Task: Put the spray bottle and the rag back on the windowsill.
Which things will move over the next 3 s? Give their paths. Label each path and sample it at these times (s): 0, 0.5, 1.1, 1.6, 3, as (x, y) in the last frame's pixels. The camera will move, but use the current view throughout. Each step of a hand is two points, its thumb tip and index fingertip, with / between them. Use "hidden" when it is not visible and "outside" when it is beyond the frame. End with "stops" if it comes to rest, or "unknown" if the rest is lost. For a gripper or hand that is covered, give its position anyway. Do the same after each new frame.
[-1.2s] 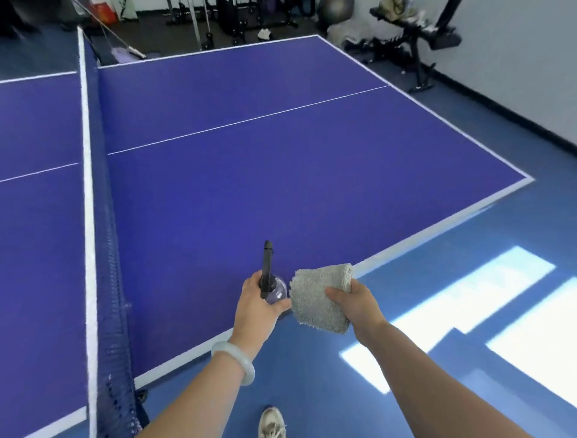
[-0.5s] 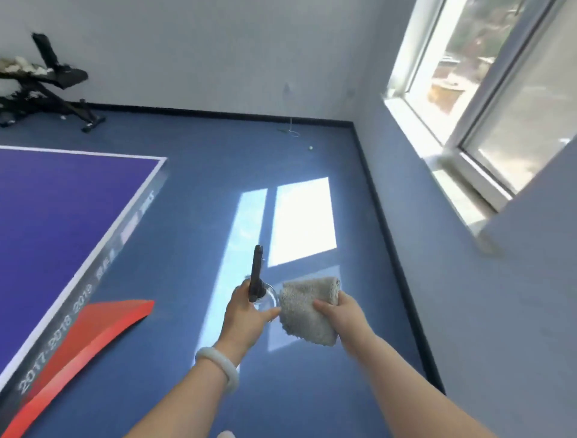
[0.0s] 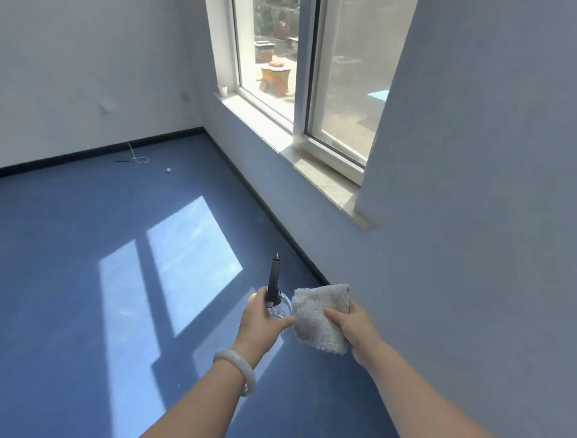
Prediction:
clear spray bottle with black nozzle: (276, 297) (296, 218) (317, 173) (326, 156) (335, 170)
folded gray rag: (320, 316) (334, 247) (341, 201) (338, 180) (350, 193)
left hand: (294, 318)/(281, 298) (305, 235)/(299, 224) (322, 185)/(320, 174) (327, 167)/(328, 158) (337, 181)/(339, 168)
right hand: (324, 313)/(325, 304) (337, 243)/(340, 237) (345, 200)/(347, 197) (341, 181)/(343, 177) (345, 196)/(361, 191)

